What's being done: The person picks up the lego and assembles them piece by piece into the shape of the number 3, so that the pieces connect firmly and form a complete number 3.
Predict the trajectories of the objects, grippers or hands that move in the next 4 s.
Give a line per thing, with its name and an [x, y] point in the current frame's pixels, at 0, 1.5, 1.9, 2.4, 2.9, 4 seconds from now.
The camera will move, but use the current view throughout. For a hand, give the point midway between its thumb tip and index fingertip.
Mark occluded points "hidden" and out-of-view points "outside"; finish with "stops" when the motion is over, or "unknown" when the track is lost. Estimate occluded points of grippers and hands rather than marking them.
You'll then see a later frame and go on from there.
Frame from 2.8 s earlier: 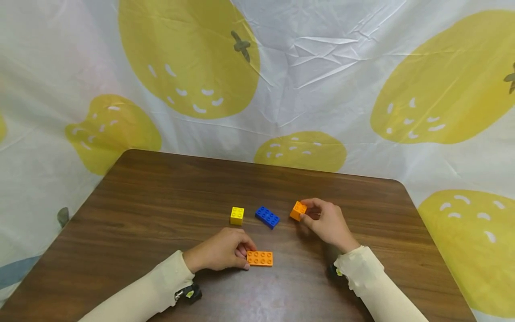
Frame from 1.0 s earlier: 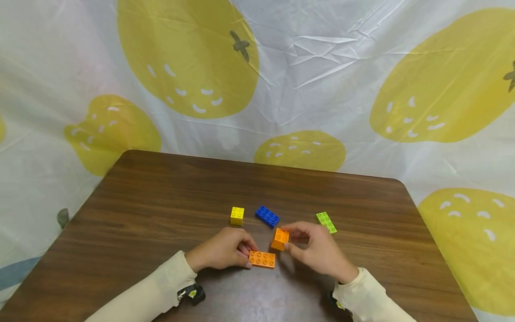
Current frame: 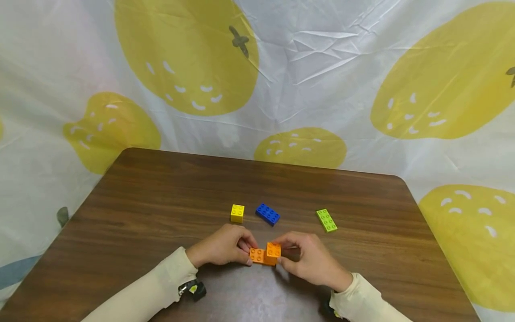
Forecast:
right hand: [275, 247] [270, 247] [270, 247] [273, 249] [272, 248] [277, 226]

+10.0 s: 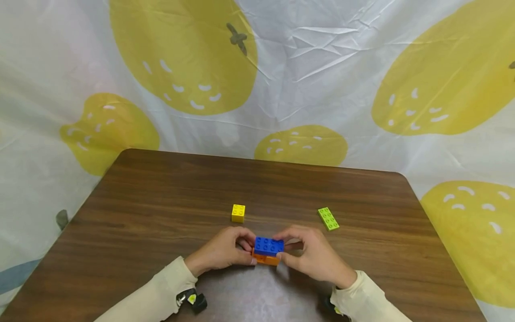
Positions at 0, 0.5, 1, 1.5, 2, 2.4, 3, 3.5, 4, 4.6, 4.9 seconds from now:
right hand: [277, 244] [277, 246] [277, 245] [276, 245] [276, 245] [276, 246] [275, 239] [275, 226] [268, 216] [257, 208] [252, 205]

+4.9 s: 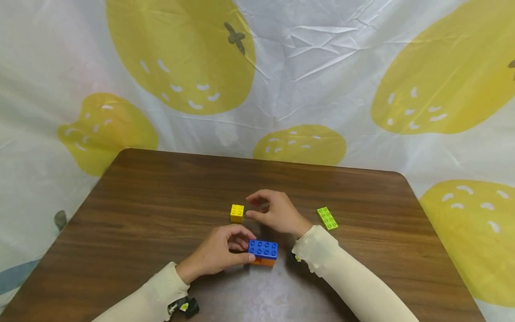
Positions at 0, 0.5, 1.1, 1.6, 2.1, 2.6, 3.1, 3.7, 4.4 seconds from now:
yellow 2x2 lego brick: [237, 213] [237, 213] [238, 212] [240, 213] [244, 213] [247, 212] [255, 214] [263, 221] [272, 232]
right hand: [251, 204] [245, 207] [244, 208] [246, 208] [248, 208] [252, 206] [259, 208] [267, 216] [277, 226]

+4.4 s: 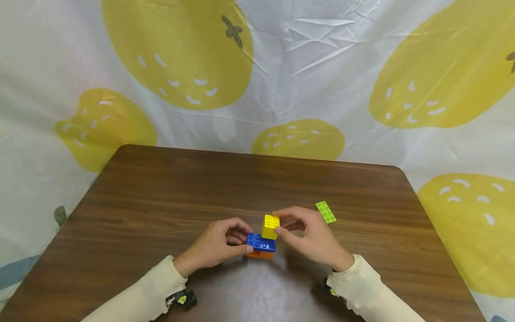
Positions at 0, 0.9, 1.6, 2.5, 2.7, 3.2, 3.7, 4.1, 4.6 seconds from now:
yellow 2x2 lego brick: [270, 226] [270, 234] stops
right hand: [275, 220] [274, 229] [272, 233] [270, 235] [270, 235] [272, 235] [273, 232] [282, 227] [297, 216]

